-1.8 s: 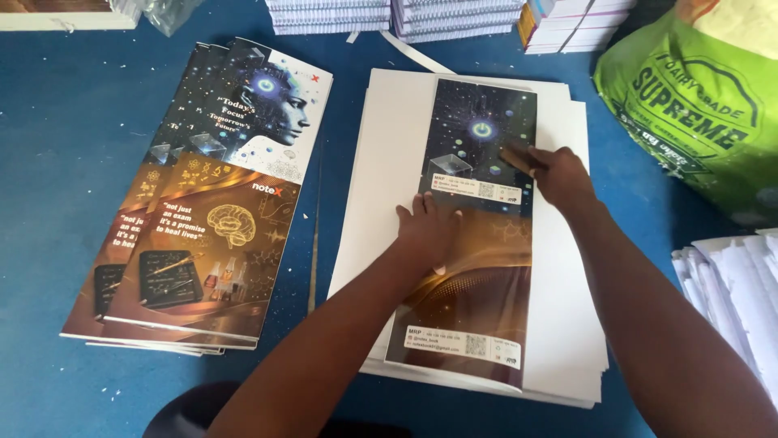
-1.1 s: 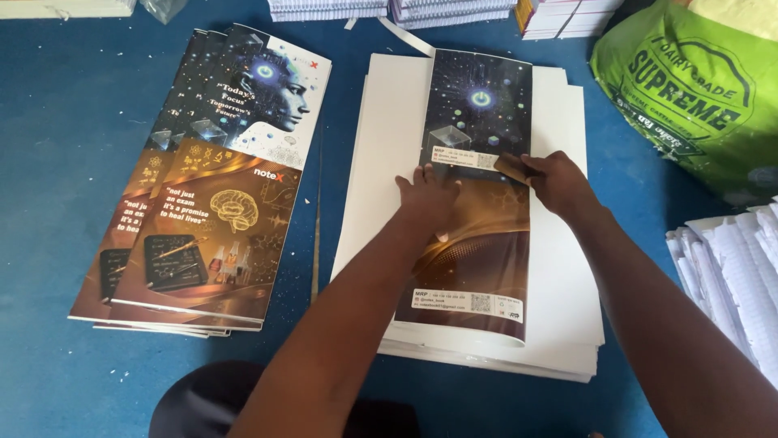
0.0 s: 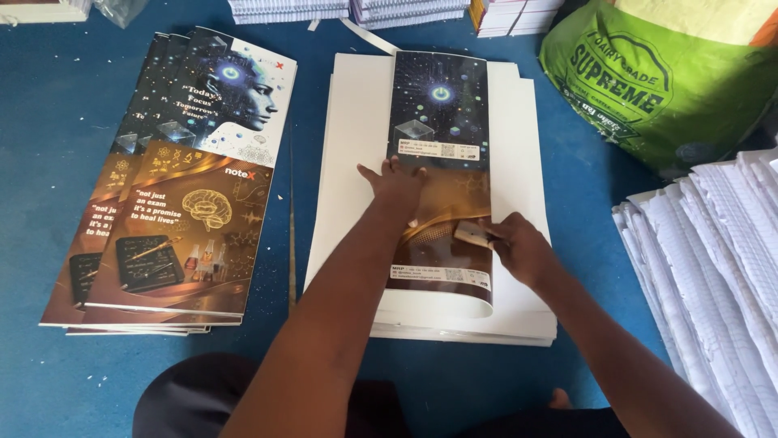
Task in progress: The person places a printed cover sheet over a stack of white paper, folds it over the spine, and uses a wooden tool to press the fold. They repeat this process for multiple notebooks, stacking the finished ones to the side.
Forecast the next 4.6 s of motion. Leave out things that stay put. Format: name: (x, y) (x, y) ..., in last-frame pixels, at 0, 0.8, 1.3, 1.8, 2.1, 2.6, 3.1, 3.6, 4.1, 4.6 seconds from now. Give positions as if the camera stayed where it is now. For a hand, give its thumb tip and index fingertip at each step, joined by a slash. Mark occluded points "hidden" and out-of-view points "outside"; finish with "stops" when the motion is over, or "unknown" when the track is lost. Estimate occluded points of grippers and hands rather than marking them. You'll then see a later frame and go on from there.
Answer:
wooden creasing tool: (485, 237) (486, 310) (529, 282) (582, 264) (577, 262) (594, 278) stops
printed notebook cover sheet: (441, 178) (440, 178) (437, 176) (432, 175) (432, 170) (433, 166) (425, 155) (398, 96) (268, 101) (211, 138)
left hand: (411, 227)/(422, 168) (412, 226)/(423, 165) (409, 225)/(415, 169) (396, 212)/(387, 192) (386, 241)/(381, 220) (386, 239)/(382, 213) (430, 262)/(445, 216) (352, 197)/(361, 165) (206, 164)/(223, 178) (146, 204)/(142, 208)
right hand: (492, 243)/(481, 223) (490, 306)/(471, 290) (516, 275)/(509, 255) (569, 246)/(569, 228) (546, 223)/(565, 220) (475, 242)/(483, 233) (470, 217)/(461, 215) (469, 229)/(466, 228) stops

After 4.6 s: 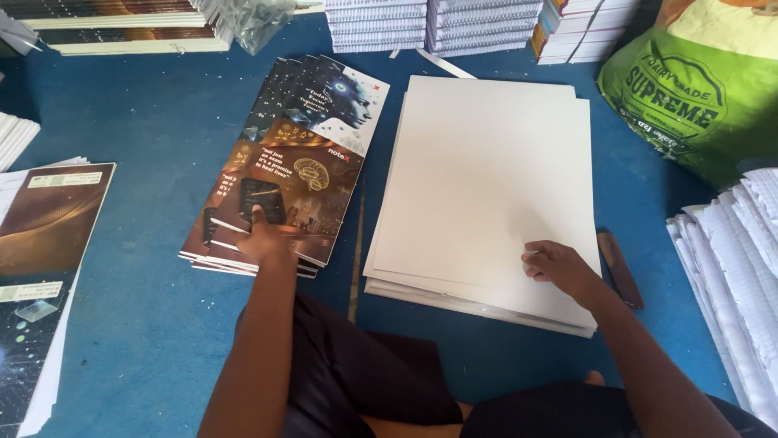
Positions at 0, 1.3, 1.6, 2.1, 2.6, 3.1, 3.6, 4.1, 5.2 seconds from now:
printed notebook cover sheet: (306, 156) (320, 163) stops
printed notebook cover sheet: (485, 184) (485, 184) (493, 183) (489, 179) (493, 180) (501, 187) (509, 195) (529, 200) (512, 187)
left hand: (255, 204)/(249, 208) (395, 252)/(388, 232) (390, 245)/(385, 226) (378, 229)/(371, 218) (389, 235)/(388, 245) (396, 249)/(390, 231) (401, 221)/(400, 207) (415, 231)/(412, 214) (429, 230)/(434, 207)
right hand: (524, 255)/(528, 249) (573, 264)/(605, 240) (571, 263)/(602, 251) (544, 261)/(574, 258) (578, 249)/(601, 235) (599, 254)/(615, 257) (621, 259)/(632, 236) (641, 220)/(649, 217) (499, 225)/(496, 190)

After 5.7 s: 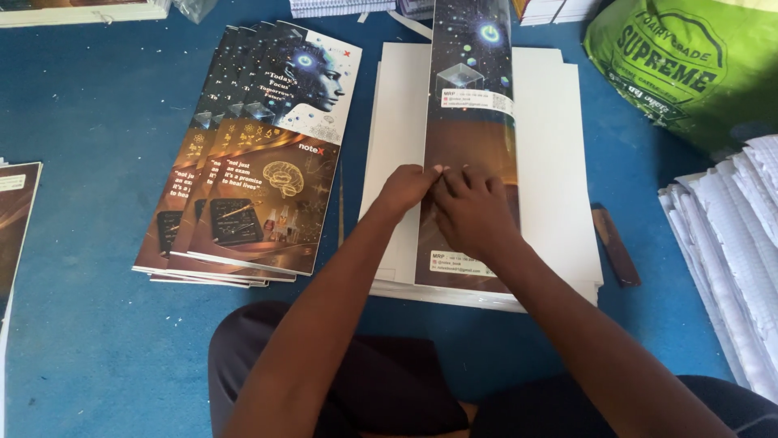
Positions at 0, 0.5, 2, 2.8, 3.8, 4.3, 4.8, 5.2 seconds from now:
printed notebook cover sheet: (469, 146) (464, 145) (471, 168) (469, 170) (468, 176) stops
left hand: (438, 167)/(432, 190) (432, 168)/(423, 187) (419, 193)/(404, 186) (417, 191)/(407, 187) (454, 210)/(438, 179) (449, 215)/(459, 172) (448, 217)/(456, 172) (454, 201)/(454, 175)
right hand: (440, 214)/(437, 180) (481, 158)/(507, 122) (475, 171)/(487, 137) (471, 174)/(483, 140) (466, 181)/(480, 145) (465, 189)/(489, 149) (475, 178)/(490, 153) (595, 218)/(605, 200)

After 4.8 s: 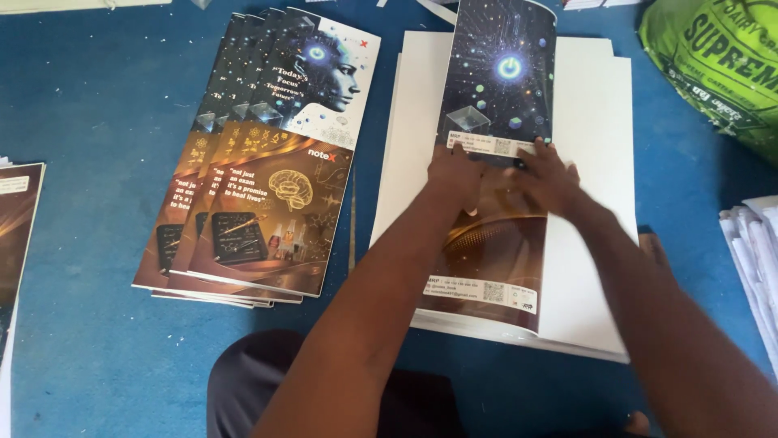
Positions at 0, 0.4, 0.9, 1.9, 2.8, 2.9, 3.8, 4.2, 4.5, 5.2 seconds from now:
wooden creasing tool: (655, 255) (655, 255) (666, 269) (545, 196) (555, 94) (554, 85) (558, 70) (557, 104) (552, 116) (551, 193)
printed notebook cover sheet: (492, 174) (491, 171) (486, 168) (491, 172) (496, 198) (497, 201) (493, 208) (493, 193) (492, 174) (492, 164)
left hand: (472, 214)/(482, 165) (478, 198)/(479, 168) (477, 206)/(476, 156) (480, 211)/(488, 159) (483, 232)/(492, 175) (483, 233)/(492, 177) (485, 234)/(492, 176) (485, 218)/(493, 165) (491, 202)/(493, 152) (487, 192)/(488, 143)
right hand: (504, 174)/(521, 145) (635, 221)/(648, 201) (637, 262)/(660, 254) (545, 207)/(527, 180) (563, 117)/(550, 93) (563, 108)/(551, 83) (557, 91)/(563, 63) (556, 124)/(555, 91) (553, 139)/(550, 108) (554, 209)/(538, 183)

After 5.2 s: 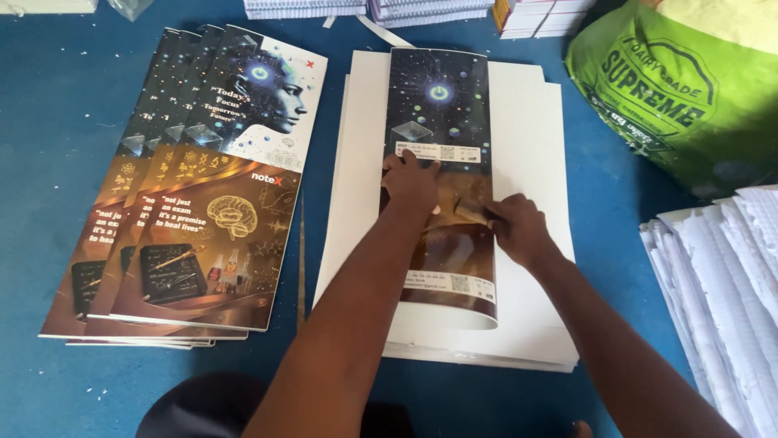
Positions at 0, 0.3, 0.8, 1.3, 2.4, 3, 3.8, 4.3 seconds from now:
wooden creasing tool: (485, 215) (483, 222) (482, 215) (485, 208) (487, 217) (488, 261) (480, 302) (567, 261)
printed notebook cover sheet: (439, 183) (439, 178) (436, 171) (433, 167) (436, 172) (439, 171) (438, 171) (432, 169)
left hand: (435, 210)/(435, 163) (433, 209)/(426, 166) (395, 212)/(375, 214) (385, 215)/(371, 211) (405, 257)/(393, 198) (407, 252)/(397, 194) (404, 247)/(394, 199) (399, 249)/(389, 185)
right hand: (497, 225)/(482, 200) (495, 231)/(481, 206) (491, 220)/(477, 197) (492, 216)/(481, 191) (490, 224)/(483, 197) (492, 264)/(481, 239) (490, 301)/(467, 285) (562, 252)/(568, 231)

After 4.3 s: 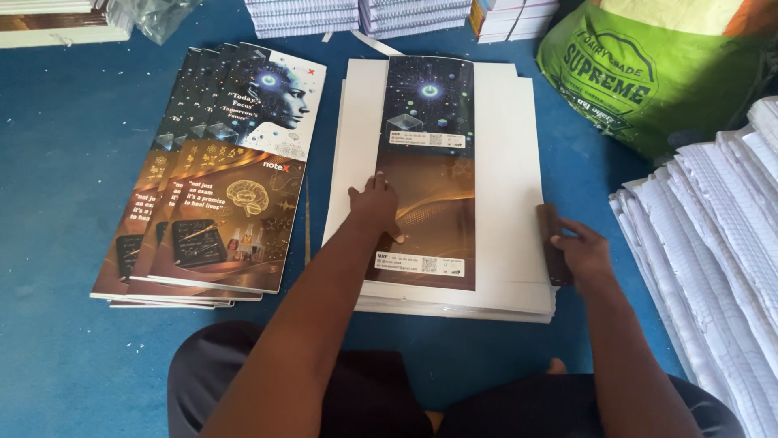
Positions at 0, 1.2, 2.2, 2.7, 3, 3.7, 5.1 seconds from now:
printed notebook cover sheet: (427, 169) (421, 167) (367, 132) (303, 135) (261, 149) stops
left hand: (400, 245)/(388, 187) (449, 242)/(420, 207) (348, 169)/(343, 145) (249, 176)/(249, 135) (208, 189)/(218, 176) (259, 201)/(246, 193) (344, 229)/(341, 219)
right hand: (552, 239)/(558, 219) (471, 219)/(465, 230) (482, 204)/(461, 222) (463, 225)/(461, 224) (482, 231)/(484, 220) (506, 232)/(532, 220) (539, 225)/(552, 220)

